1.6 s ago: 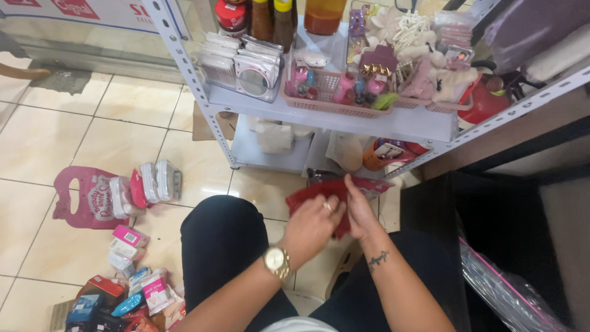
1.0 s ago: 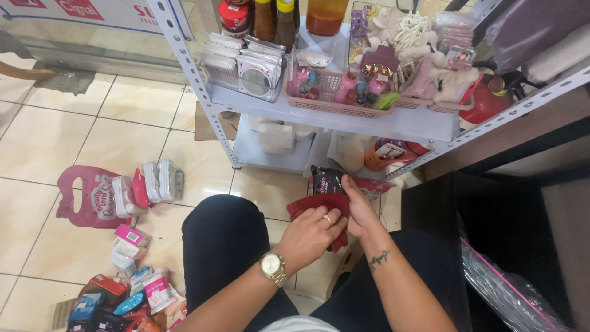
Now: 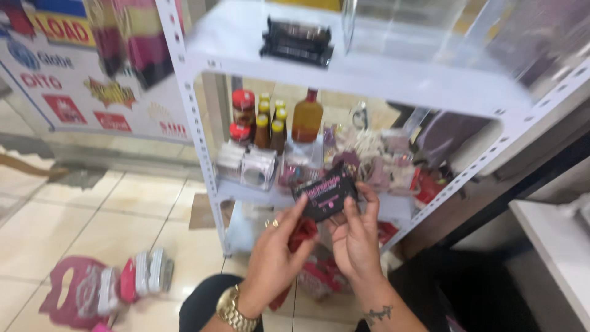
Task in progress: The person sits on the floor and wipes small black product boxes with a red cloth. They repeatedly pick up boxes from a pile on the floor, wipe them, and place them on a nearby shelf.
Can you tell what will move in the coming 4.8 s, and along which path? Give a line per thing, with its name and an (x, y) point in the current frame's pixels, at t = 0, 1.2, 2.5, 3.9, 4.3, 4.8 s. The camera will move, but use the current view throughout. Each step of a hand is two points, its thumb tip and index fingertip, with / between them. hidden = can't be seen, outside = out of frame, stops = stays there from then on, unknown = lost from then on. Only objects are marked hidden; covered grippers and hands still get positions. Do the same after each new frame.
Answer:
red cloth: (301, 240) (263, 62) outside outside outside outside
black Niacinamide soap packet: (325, 194) (303, 19) hidden hidden hidden hidden
left hand: (314, 239)/(304, 192) (273, 19)/(287, 16) (82, 320)/(59, 306) outside outside outside
right hand: (350, 200)/(358, 188) (317, 32)/(328, 24) (117, 309)/(109, 296) outside outside outside

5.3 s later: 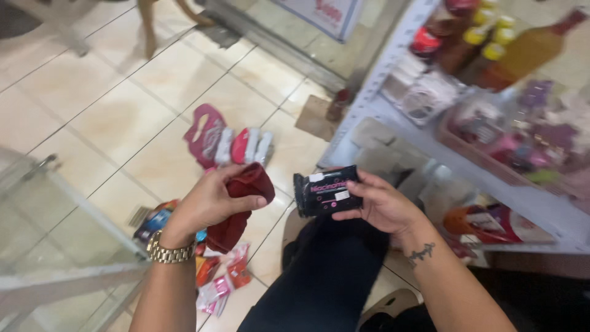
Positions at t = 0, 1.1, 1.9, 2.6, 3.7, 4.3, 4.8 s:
red cloth: (242, 201) (432, 221) (425, 207) (407, 204) (429, 228) (429, 222) (442, 234)
black Niacinamide soap packet: (328, 191) (447, 227) (448, 226) (443, 232) (450, 227) (449, 227) (457, 232)
small white price sticker: (316, 177) hidden (445, 209) (441, 219) (444, 213) (446, 210) (441, 217)
left hand: (266, 206)/(260, 174) (441, 248)/(457, 240) (409, 216)/(435, 204) (410, 196)/(418, 179) (441, 257)/(458, 250) (440, 245)/(454, 241) (467, 249)/(455, 215)
right hand: (347, 184)/(333, 172) (476, 208)/(450, 214) (482, 227)/(458, 212) (465, 235)/(454, 219) (470, 228)/(460, 216) (472, 228)/(459, 214) (468, 235)/(457, 219)

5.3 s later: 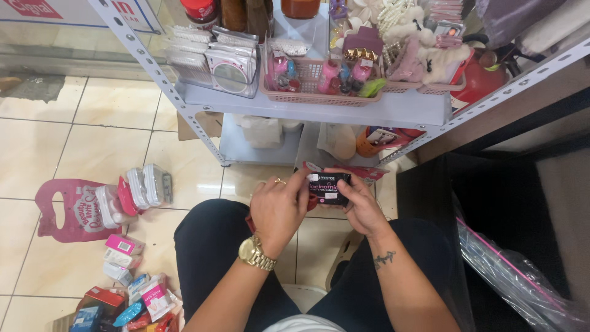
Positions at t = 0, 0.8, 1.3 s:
red cloth: (310, 202) (314, 200) (282, 190)
small white price sticker: (313, 177) (292, 167) (278, 159)
left hand: (305, 182)/(309, 172) (308, 183)/(307, 185) (272, 162)/(276, 167)

